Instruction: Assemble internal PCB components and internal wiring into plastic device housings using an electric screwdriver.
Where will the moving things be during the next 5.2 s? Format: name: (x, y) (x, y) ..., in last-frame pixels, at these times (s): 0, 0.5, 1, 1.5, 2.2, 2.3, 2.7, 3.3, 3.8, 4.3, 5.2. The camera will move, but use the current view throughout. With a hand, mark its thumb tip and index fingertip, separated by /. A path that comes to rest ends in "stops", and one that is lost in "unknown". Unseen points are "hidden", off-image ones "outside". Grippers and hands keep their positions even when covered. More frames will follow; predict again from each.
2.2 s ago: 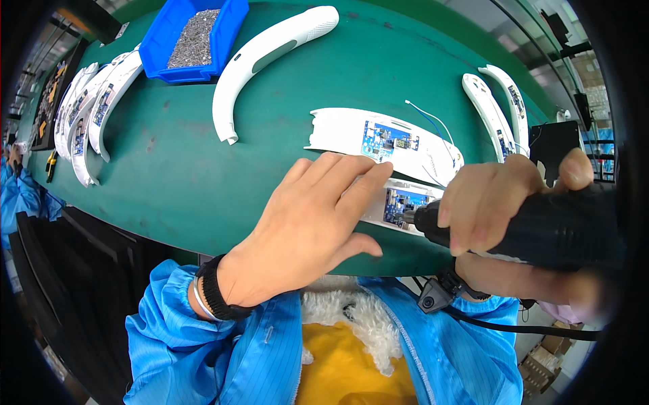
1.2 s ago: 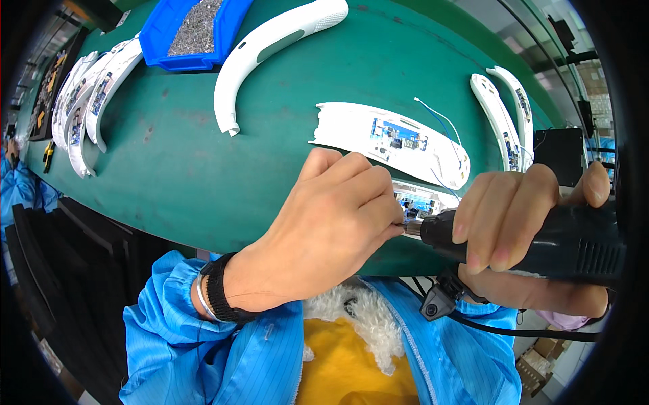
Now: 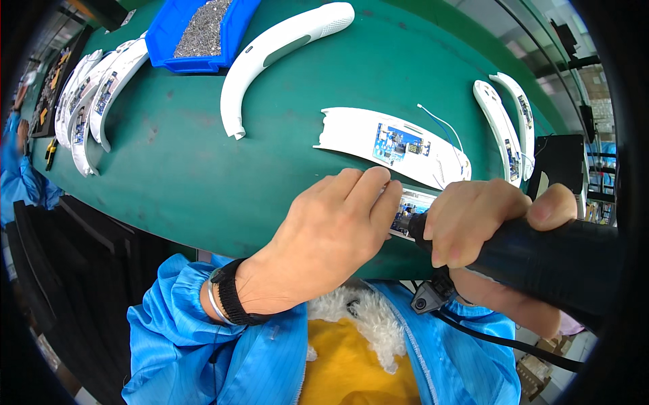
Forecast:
black electric screwdriver: (527, 253) (606, 269) (599, 233) (598, 227) (594, 245) (587, 236) (529, 120) stops
white curved housing with circuit board: (408, 213) (517, 166) (534, 8) (534, 8) (534, 8) (534, 8) hidden hidden hidden hidden hidden
white curved housing with circuit board: (398, 144) (420, 153) (447, 165) outside outside outside hidden hidden hidden hidden hidden
white curved housing with circuit board: (266, 50) (266, 50) (266, 50) (266, 50) (403, 214) (408, 219) (403, 218) (386, 215) (411, 215) (405, 225) (398, 226)
left hand: (370, 232)/(392, 189) (379, 180)/(413, 119) (378, 181)/(411, 125) outside (385, 261)/(412, 242) (384, 248)/(411, 226) (369, 225)/(389, 182) (360, 242)/(384, 178) (384, 258)/(420, 208) (375, 250)/(404, 218) (379, 231)/(392, 210)

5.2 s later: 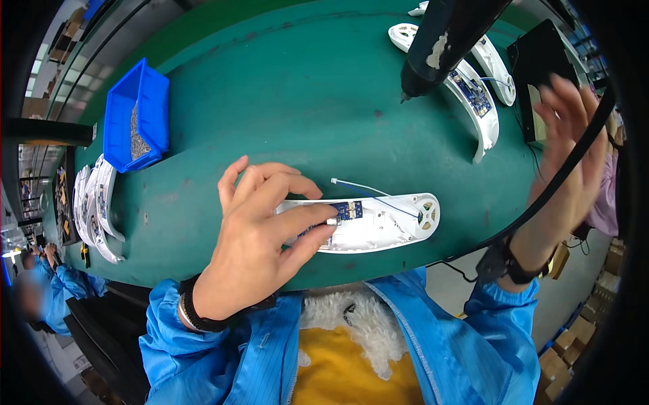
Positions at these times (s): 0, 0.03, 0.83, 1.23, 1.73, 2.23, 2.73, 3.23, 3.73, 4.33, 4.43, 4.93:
black electric screwdriver: (446, 35) (446, 35) (483, 48) (488, 57) (518, 75) (509, 57) (506, 67) (525, 124) (496, 234) (505, 192) (498, 187) (455, 217)
white curved housing with circuit board: (355, 223) (356, 223) (357, 225) (358, 224) (350, 219) (350, 219) (359, 224) (359, 216) (363, 223) (315, 222) stops
left hand: (324, 238)/(326, 215) (321, 238)/(324, 216) (321, 242)/(333, 224) (321, 240)/(332, 222) (117, 107)/(117, 85) (140, 126)/(138, 122) (341, 255)/(346, 241) (343, 230)/(345, 222) (360, 235)/(357, 219) (121, 125)/(118, 116) (141, 134)/(137, 127) (130, 133)/(126, 131)
right hand: (576, 147)/(579, 101) (560, 109)/(566, 71) (452, 40)/outside (451, 74)/(471, 5) (492, 80)/(489, 3) (484, 55)/outside (484, 62)/outside (582, 139)/outside unknown

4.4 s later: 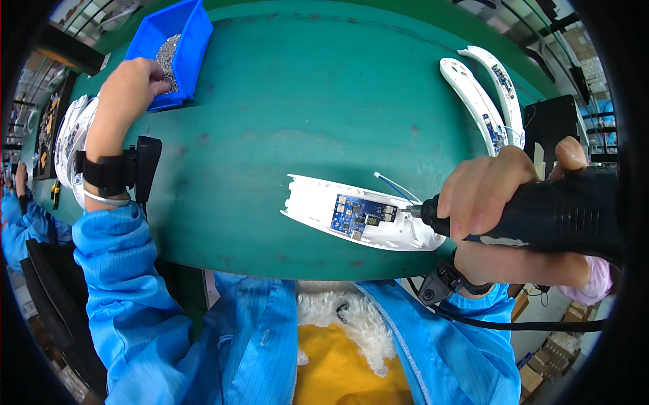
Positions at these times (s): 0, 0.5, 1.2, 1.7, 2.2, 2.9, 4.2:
black electric screwdriver: (532, 215) (514, 228) (529, 219) (469, 272) (442, 245) (421, 253) (581, 281)
white curved housing with circuit board: (363, 216) (363, 216) (356, 227) (348, 215) (324, 224) (333, 221) (369, 196)
left hand: (155, 78)/(153, 69) (146, 71)/(141, 69) (333, 223)/(339, 213) (329, 236)/(336, 227) (302, 209)/(307, 202) (324, 225)/(326, 215) (344, 172)/(339, 166)
right hand: (588, 295)/(568, 100) (561, 326)/(535, 103) (569, 318)/(534, 80) unknown

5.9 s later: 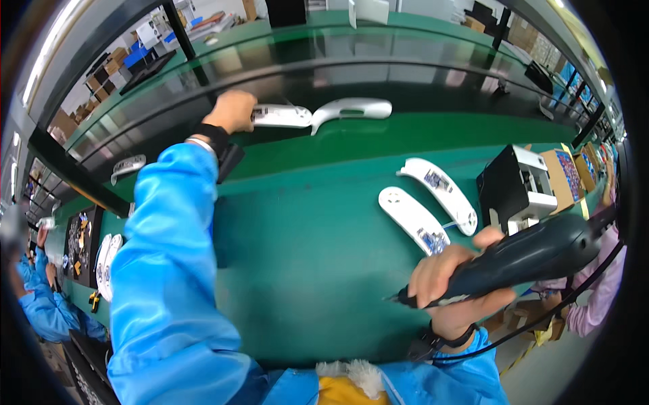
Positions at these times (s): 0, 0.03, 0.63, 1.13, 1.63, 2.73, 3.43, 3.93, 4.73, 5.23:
black electric screwdriver: (507, 263) (509, 268) (418, 302) (380, 287) (370, 282) (353, 307) (301, 318) (290, 322) (465, 278) (484, 274)
white curved housing with circuit board: (274, 115) (277, 119) (318, 313) (318, 313) (318, 310) (321, 311) (301, 315) (305, 316) (313, 129) (377, 126)
left hand: (247, 127)/(248, 110) (250, 134)/(251, 116) (205, 239)/(202, 228) (190, 229)/(188, 225) (297, 328)/(295, 324) (307, 327)/(302, 322) (281, 301)/(278, 295) (290, 304)/(286, 300) (283, 133)/(280, 134) (369, 299)/(364, 288)
right hand: (521, 303)/(474, 231) (528, 301)/(483, 227) (467, 346)/(420, 229) (424, 331)/(369, 223) (420, 327)/(357, 222) (407, 360)/(346, 233) (337, 377)/(282, 238) (322, 375)/(272, 265) (512, 322)/(472, 209) (495, 323)/(457, 229)

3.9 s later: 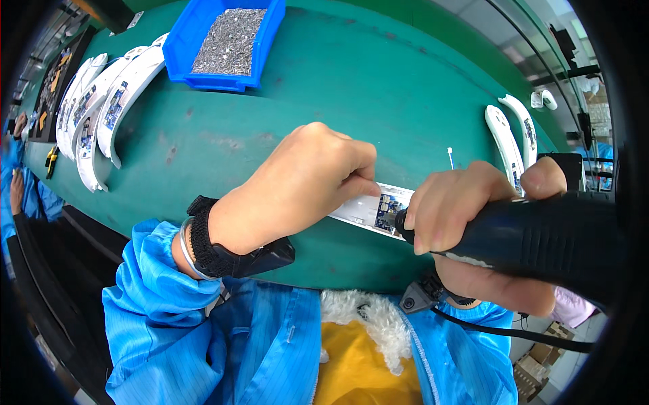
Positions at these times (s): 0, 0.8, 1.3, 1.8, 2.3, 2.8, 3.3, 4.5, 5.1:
black electric screwdriver: (517, 238) (593, 244) (597, 249) (595, 248) (595, 243) (584, 253) (570, 201) (561, 179) (562, 197)
white curved housing with circuit board: (383, 211) (455, 2) (525, 51) stops
white curved housing with circuit board: outside outside outside outside outside (453, 200) (441, 201) (424, 199) (429, 192)
left hand: (366, 187)/(362, 179) outside (460, 215)/(466, 201) (467, 214)/(476, 198) outside (391, 207)/(423, 166) (219, 51)/(218, 46) (400, 208)/(404, 202) (409, 199)/(415, 192)
right hand: (548, 327)/(535, 126) (598, 298)/(609, 193) (588, 294)/(593, 198) (589, 290)/(591, 197) (590, 286)/(590, 194) unknown

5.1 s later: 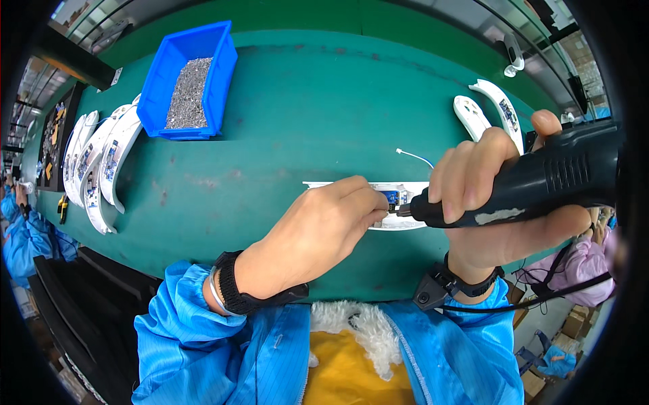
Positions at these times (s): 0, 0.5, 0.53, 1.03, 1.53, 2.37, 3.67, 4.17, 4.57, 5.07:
black electric screwdriver: (527, 186) (512, 199) (511, 198) (483, 199) (478, 192) (528, 228) (571, 238) (571, 210) (574, 192) (582, 195)
white curved housing with circuit board: (383, 206) (376, 202) (375, 203) (360, 207) (364, 200) (379, 202) (391, 203) (388, 146) outside outside
left hand: (372, 213)/(377, 205) (360, 211)/(367, 201) (351, 205)/(362, 195) (342, 194)/(345, 189) (341, 192)/(346, 187) (362, 223)/(364, 215) (363, 162)/(370, 158) (383, 124)/(376, 119) outside outside
right hand: (589, 234)/(528, 85) (572, 273)/(521, 86) (567, 276)/(517, 87) (528, 305)/(478, 97) (532, 295)/(480, 95) (578, 311)/(551, 119) (581, 287)/(562, 159) (602, 235)/(582, 153) (587, 219)/(564, 148) (588, 223)/(558, 158)

